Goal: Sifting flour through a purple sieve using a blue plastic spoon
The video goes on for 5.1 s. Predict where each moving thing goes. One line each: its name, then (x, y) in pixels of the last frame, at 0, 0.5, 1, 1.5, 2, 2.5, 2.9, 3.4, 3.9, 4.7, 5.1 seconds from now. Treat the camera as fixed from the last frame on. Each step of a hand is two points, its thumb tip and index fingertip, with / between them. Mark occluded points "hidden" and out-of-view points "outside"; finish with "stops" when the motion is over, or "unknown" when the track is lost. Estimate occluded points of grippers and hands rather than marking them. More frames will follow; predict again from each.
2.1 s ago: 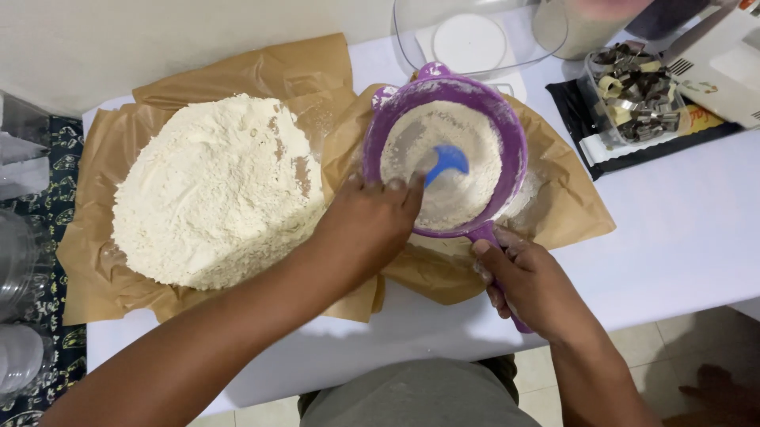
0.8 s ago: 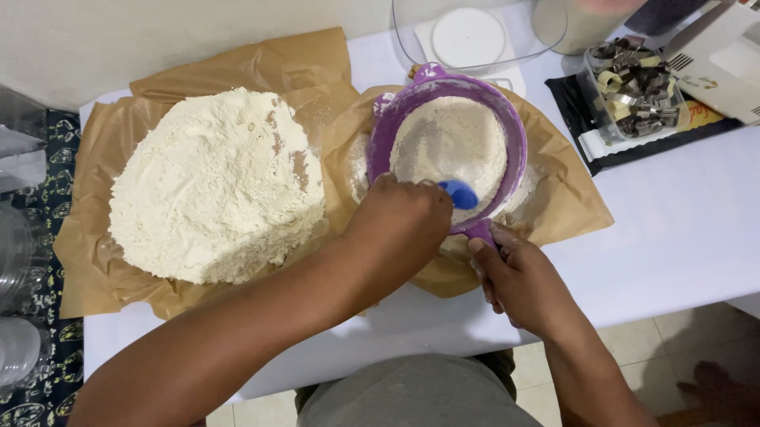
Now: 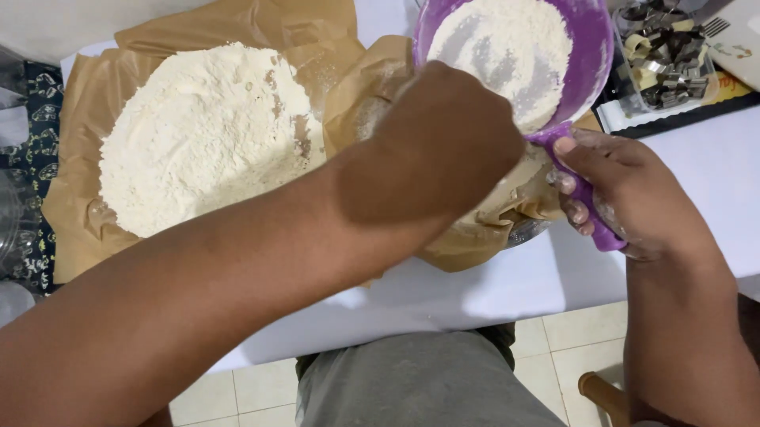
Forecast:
purple plastic sieve: (514, 62) (498, 92) (475, 77) (486, 103) (473, 103) (469, 97) (469, 93) (461, 103) (469, 101) (467, 114) (459, 117)
blue plastic spoon: (476, 83) (468, 26) (471, 47) (474, 64) (476, 78) (448, 76) (457, 44) (475, 70) (481, 48) (404, 129) (433, 118)
left hand: (442, 176)/(439, 181) (417, 24)/(418, 105) (479, 147)/(471, 169) (401, 152)/(408, 165) (440, 112)/(450, 115) (396, 119)/(424, 77) (387, 95)/(424, 55) (422, 114)/(451, 88) (426, 95)/(464, 58) (385, 127)/(384, 127) (404, 124)/(397, 144)
right hand: (555, 142)/(568, 186) (543, 172)/(553, 205) (525, 173)/(547, 210) (534, 181)/(552, 217) (510, 188)/(501, 214) (506, 183)/(515, 218) (498, 184)/(511, 218) (493, 201)/(491, 236) (498, 197)/(482, 226) (496, 202)/(496, 237) (487, 205)/(489, 238)

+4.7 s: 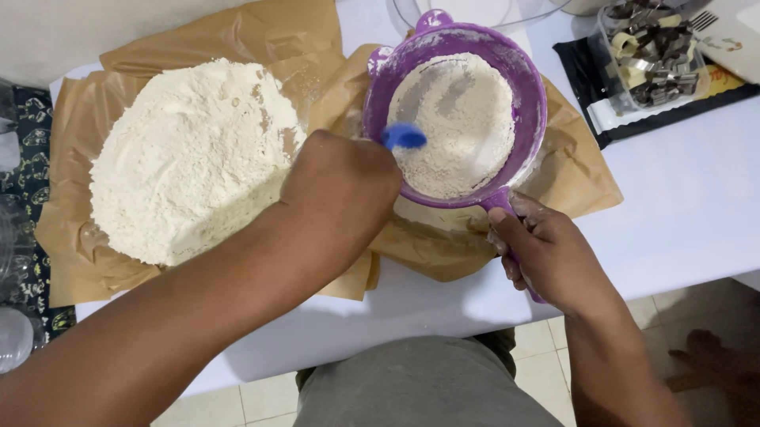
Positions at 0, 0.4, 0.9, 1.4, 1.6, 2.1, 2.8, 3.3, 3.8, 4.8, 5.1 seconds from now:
purple plastic sieve: (456, 121) (449, 124) (442, 122) (456, 118) (448, 122) (442, 134) (442, 128) (459, 121) (462, 123) (465, 123) (443, 130)
blue plastic spoon: (393, 138) (421, 126) (428, 149) (397, 144) (419, 159) (433, 85) (463, 102) (407, 108) (477, 94) (407, 102) (461, 108)
left hand: (373, 137)/(373, 137) (392, 133)/(386, 153) (386, 165)/(384, 161) (349, 153)/(349, 160) (385, 176)/(379, 170) (395, 103)/(392, 112) (418, 142)/(434, 145) (378, 145)/(392, 146) (431, 116)/(430, 129) (387, 121)/(385, 141) (420, 135)/(421, 149)
right hand: (489, 209)/(491, 244) (480, 212)/(483, 245) (472, 216)/(467, 236) (490, 212)/(488, 211) (478, 216)/(470, 236) (475, 220)/(473, 252) (467, 211)/(472, 250) (494, 212)/(482, 223) (486, 209)/(483, 243) (494, 214)/(486, 222) (480, 218)/(469, 239)

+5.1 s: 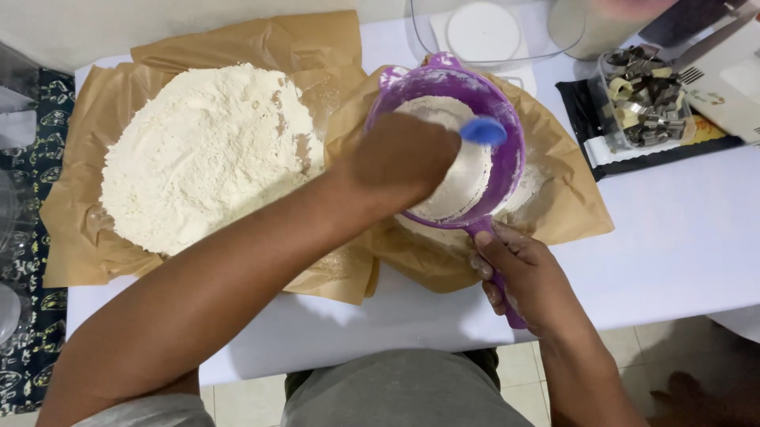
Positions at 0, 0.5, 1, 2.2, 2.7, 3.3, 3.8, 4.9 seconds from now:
purple plastic sieve: (452, 151) (479, 144) (448, 145) (461, 150) (449, 152) (465, 149) (443, 147) (455, 142)
blue plastic spoon: (470, 132) (427, 160) (470, 131) (462, 181) (440, 102) (439, 190) (435, 98) (473, 167)
left hand: (430, 153)/(430, 166) (377, 157)/(382, 177) (440, 158)/(442, 176) (415, 209)/(427, 207) (406, 127)/(411, 147) (398, 210)/(402, 226) (385, 120)/(394, 124) (428, 195)/(436, 194)
right hand: (481, 236)/(470, 255) (504, 229)/(496, 247) (478, 230)/(471, 251) (491, 231)/(482, 255) (463, 238)/(459, 275) (488, 229)/(481, 252) (465, 228)/(473, 260) (475, 224)/(474, 264)

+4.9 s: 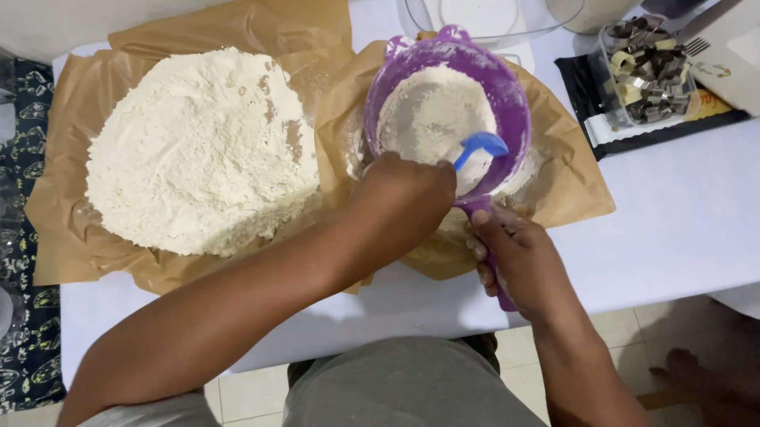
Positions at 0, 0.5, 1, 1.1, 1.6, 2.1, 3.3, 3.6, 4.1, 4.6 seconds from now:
purple plastic sieve: (449, 127) (445, 125) (475, 118) (481, 119) (467, 117) (471, 122) (480, 109) (465, 111) (427, 140) (441, 139)
blue plastic spoon: (468, 152) (413, 80) (442, 154) (423, 119) (447, 100) (455, 133) (458, 151) stops
left hand: (422, 182)/(431, 181) (376, 104)/(374, 124) (403, 186)/(408, 186) (393, 166)/(398, 170) (404, 141)/(411, 142) (407, 167)/(418, 167) (438, 182)/(432, 111) (417, 241)/(404, 221) (455, 256)/(462, 236) (464, 254)/(448, 284)
right hand: (471, 211)/(470, 252) (470, 214)/(477, 248) (491, 207)/(484, 226) (495, 208)/(485, 228) (486, 209)/(477, 222) (491, 211)/(481, 226) (498, 204)/(489, 224) (483, 221)/(476, 234) (444, 264)/(426, 283) (442, 292)/(439, 246)

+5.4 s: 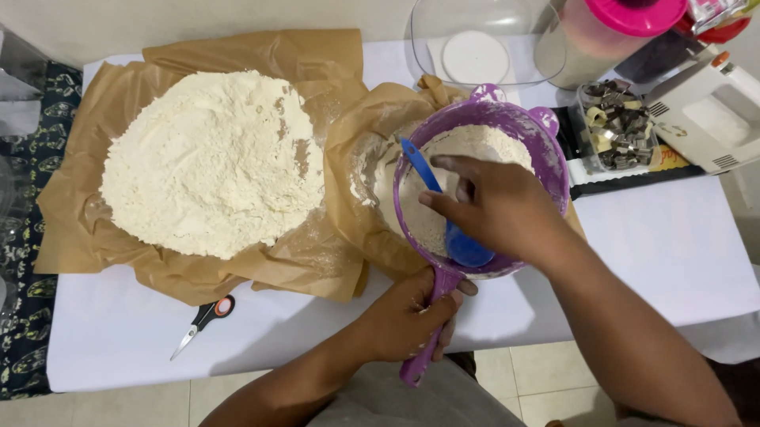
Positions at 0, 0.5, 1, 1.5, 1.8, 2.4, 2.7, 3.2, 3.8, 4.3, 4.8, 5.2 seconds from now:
purple plastic sieve: (479, 190) (451, 181) (457, 184) (431, 170) (432, 167) (445, 168) (439, 173) (446, 176) (444, 178) (446, 175) (436, 169) (436, 164)
blue plastic spoon: (438, 193) (515, 143) (464, 146) (462, 162) (476, 150) (453, 205) (444, 162) (503, 144) (472, 167) (471, 173) (477, 148) (487, 145)
left hand: (456, 295)/(468, 294) (445, 277)/(433, 289) (442, 281)/(426, 300) (421, 258)/(409, 281) (427, 261)/(414, 278) (447, 264)/(450, 274) (445, 273)/(442, 277) (446, 270)/(444, 278) (443, 267)/(448, 274) (439, 266)/(435, 278) (432, 260)/(427, 275) (431, 262)/(418, 277)
right hand: (425, 198)/(433, 164) (531, 159)/(532, 161) (494, 188)/(478, 165) (497, 211)/(476, 185) (513, 187)/(480, 164) (471, 209)/(458, 221) (478, 139)/(446, 156) (543, 120)/(514, 141) (498, 154)/(480, 166) (503, 154)/(480, 176) (504, 131)/(495, 155) (514, 120)/(504, 146)

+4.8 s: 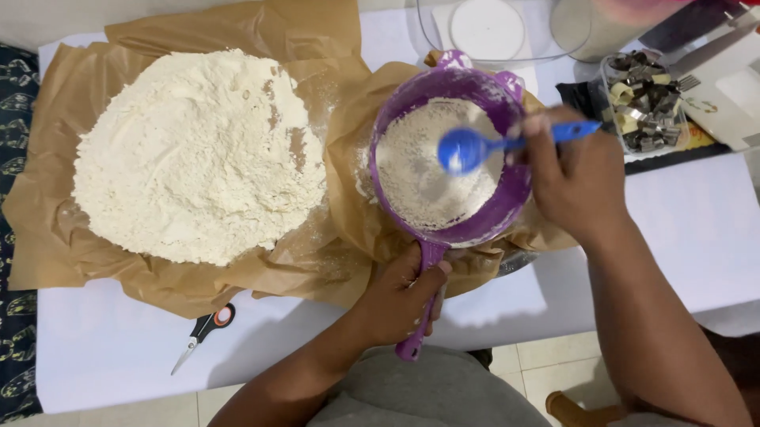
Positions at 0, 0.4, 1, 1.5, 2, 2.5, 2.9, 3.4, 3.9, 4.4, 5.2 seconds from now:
purple plastic sieve: (450, 163) (451, 158) (451, 160) (433, 144) (435, 156) (446, 159) (446, 169) (444, 169) (456, 169) stops
blue plastic spoon: (505, 144) (516, 139) (516, 123) (512, 126) (473, 189) (509, 184) (467, 212) (541, 123) (534, 116) (529, 116) (508, 124)
left hand: (448, 263)/(443, 278) (447, 267)/(434, 282) (451, 269)/(438, 283) (429, 254)/(421, 276) (425, 254)/(416, 274) (440, 260)/(431, 280) (453, 267)/(456, 284) (450, 270)/(444, 285) (455, 272)/(457, 284) (459, 272)/(453, 290) (459, 273)/(453, 294)
right hand: (533, 120)/(518, 146) (544, 107)/(528, 134) (544, 95)/(527, 130) (529, 132)/(511, 125) (494, 224)/(478, 214) (521, 204)/(507, 191) (485, 192)/(468, 215) (590, 85)/(544, 116) (574, 72)/(534, 115) (561, 71)/(524, 111) (530, 85)/(508, 113)

